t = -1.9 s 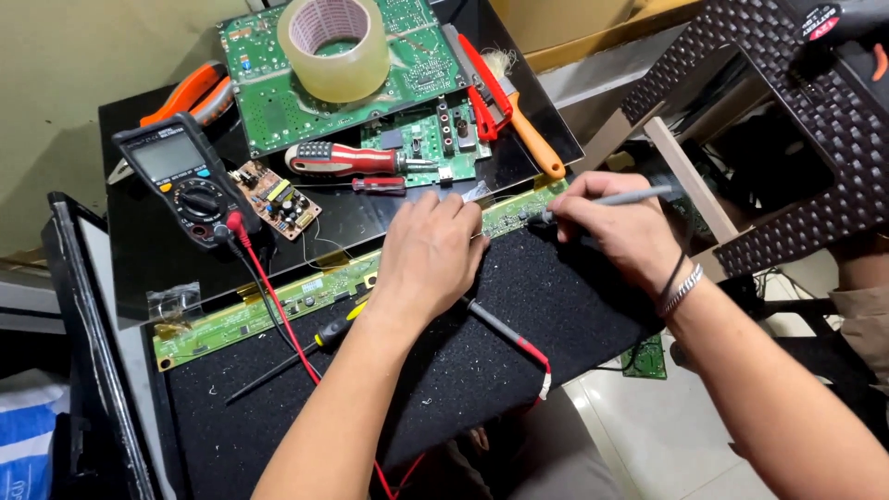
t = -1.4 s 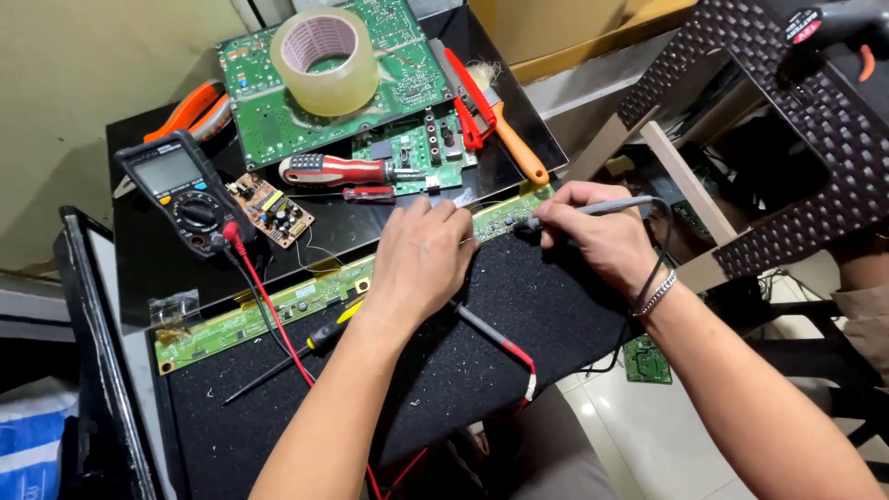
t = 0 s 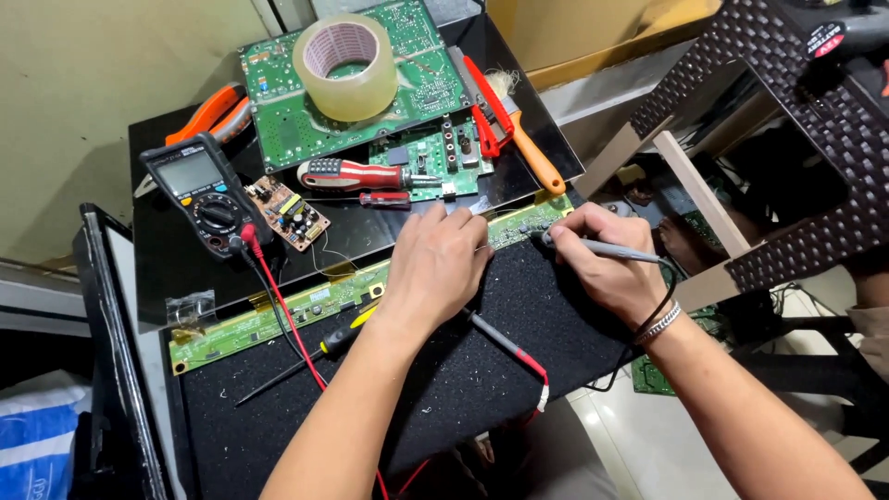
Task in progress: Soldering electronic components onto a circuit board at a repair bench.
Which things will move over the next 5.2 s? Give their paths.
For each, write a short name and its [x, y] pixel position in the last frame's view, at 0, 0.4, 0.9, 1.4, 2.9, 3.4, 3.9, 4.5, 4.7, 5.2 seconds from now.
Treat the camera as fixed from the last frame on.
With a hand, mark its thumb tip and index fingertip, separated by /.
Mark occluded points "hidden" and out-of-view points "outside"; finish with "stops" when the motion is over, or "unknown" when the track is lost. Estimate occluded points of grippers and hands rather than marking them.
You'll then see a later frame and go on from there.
grey multimeter probe with black lead: [597, 247] [597, 248] [601, 251] [604, 253] [590, 252] [582, 266] [580, 265] [571, 259] stops
right hand: [558, 228]/[554, 236] [561, 227]/[559, 236] [562, 228]/[563, 239] [565, 228]/[561, 236] [552, 230]/[549, 238] [540, 238]/[539, 252] [540, 236]/[543, 248] [527, 238]/[522, 237] [527, 239]/[522, 238] [531, 237]/[533, 242]

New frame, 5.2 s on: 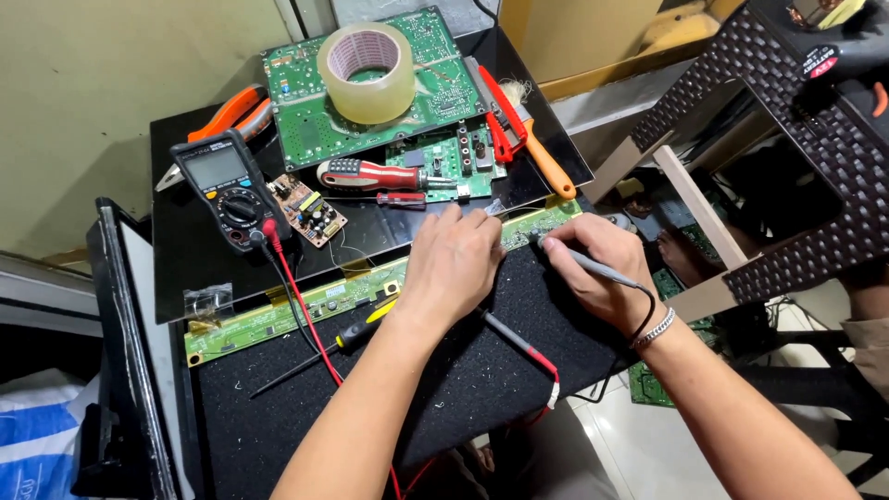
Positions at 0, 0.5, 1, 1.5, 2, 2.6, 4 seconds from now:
grey multimeter probe with black lead: [583, 261] [593, 263] [612, 252] [592, 255] [566, 271] [572, 276] [577, 267]
right hand: [544, 237]/[545, 242] [555, 234]/[558, 246] [577, 221]/[563, 229] [551, 242]/[555, 238] [541, 254]/[549, 240] [551, 245]/[564, 246] [534, 241]/[541, 241]

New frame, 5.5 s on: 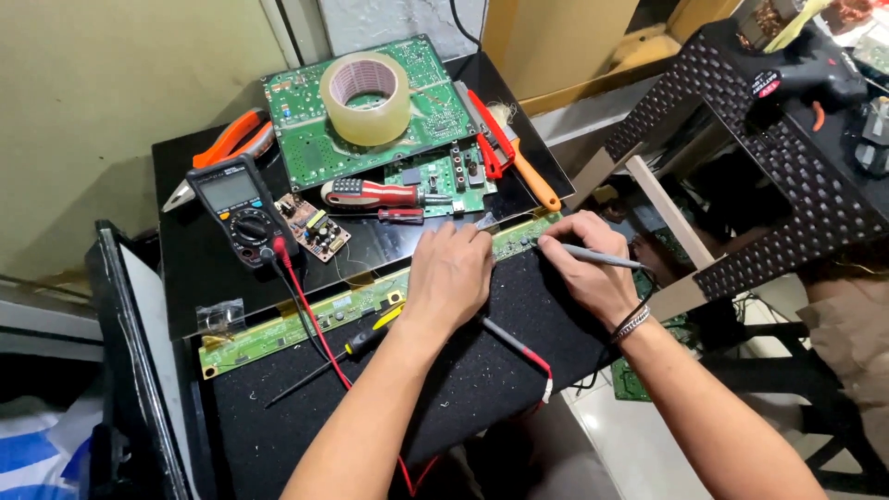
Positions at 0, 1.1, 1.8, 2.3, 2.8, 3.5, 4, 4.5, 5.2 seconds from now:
grey multimeter probe with black lead: [582, 253] [575, 257] [574, 262] [572, 268] [577, 266] [597, 254] [587, 248] [579, 254] [582, 255]
right hand: [545, 238]/[545, 237] [546, 240]/[557, 247] [544, 245]/[553, 253] [542, 251]/[549, 256] [547, 250]/[551, 256] [554, 239]/[556, 246] [545, 232]/[548, 236] [542, 237]/[544, 241] [542, 237]/[544, 243]

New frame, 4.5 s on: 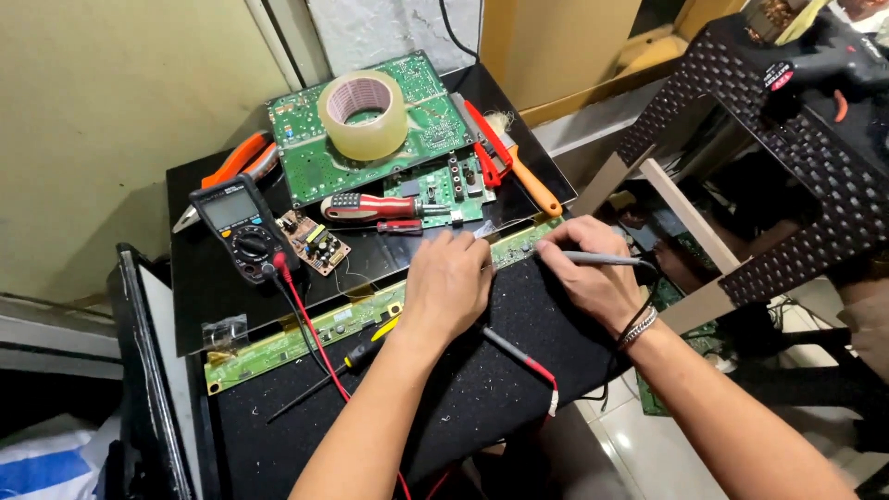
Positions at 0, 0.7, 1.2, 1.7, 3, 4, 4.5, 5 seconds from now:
grey multimeter probe with black lead: [582, 257] [585, 259] [581, 257] [586, 255] [593, 246] stops
right hand: [543, 242]/[545, 246] [543, 241]/[545, 247] [542, 241]/[546, 245] [544, 240]/[548, 243] [554, 229]/[557, 231] stops

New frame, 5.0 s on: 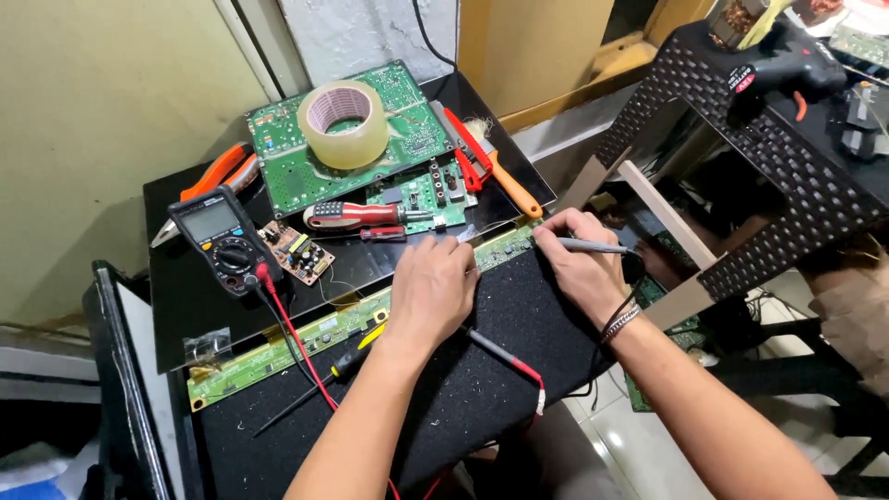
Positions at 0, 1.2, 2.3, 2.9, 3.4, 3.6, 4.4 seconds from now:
grey multimeter probe with black lead: [575, 244] [564, 254] [503, 331] stops
orange soldering iron: hidden hidden hidden [527, 248] [527, 248] [521, 247] [615, 226]
small blue solder wire spool: hidden hidden [433, 263] [444, 363] [445, 352] [442, 352] [438, 361]
left hand: [477, 275]/[464, 272] [474, 279]/[460, 278] [461, 252]/[453, 253] [462, 331]/[457, 337] [459, 319]/[455, 330] [454, 319]/[450, 329] [451, 325]/[445, 336]
right hand: [536, 231]/[540, 233] [532, 239]/[540, 250] [520, 288]/[484, 274] [684, 226]/[676, 221] [540, 249]/[521, 264] [520, 234]/[498, 249] [649, 247]/[625, 232]

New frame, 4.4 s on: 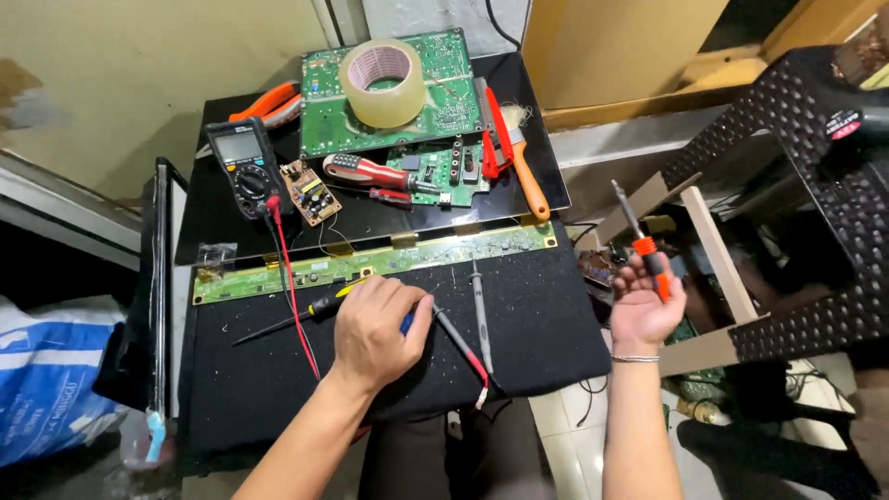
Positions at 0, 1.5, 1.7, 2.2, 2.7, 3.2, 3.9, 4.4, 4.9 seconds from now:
orange soldering iron: [645, 247] [610, 246] [610, 249] [614, 248] stops
left hand: [428, 294]/[421, 302] [453, 258]/[444, 236] stops
right hand: [678, 279]/[659, 257] [649, 220]/[641, 234] [649, 219]/[641, 235] [656, 220]/[651, 235] [660, 222]/[654, 236] stops

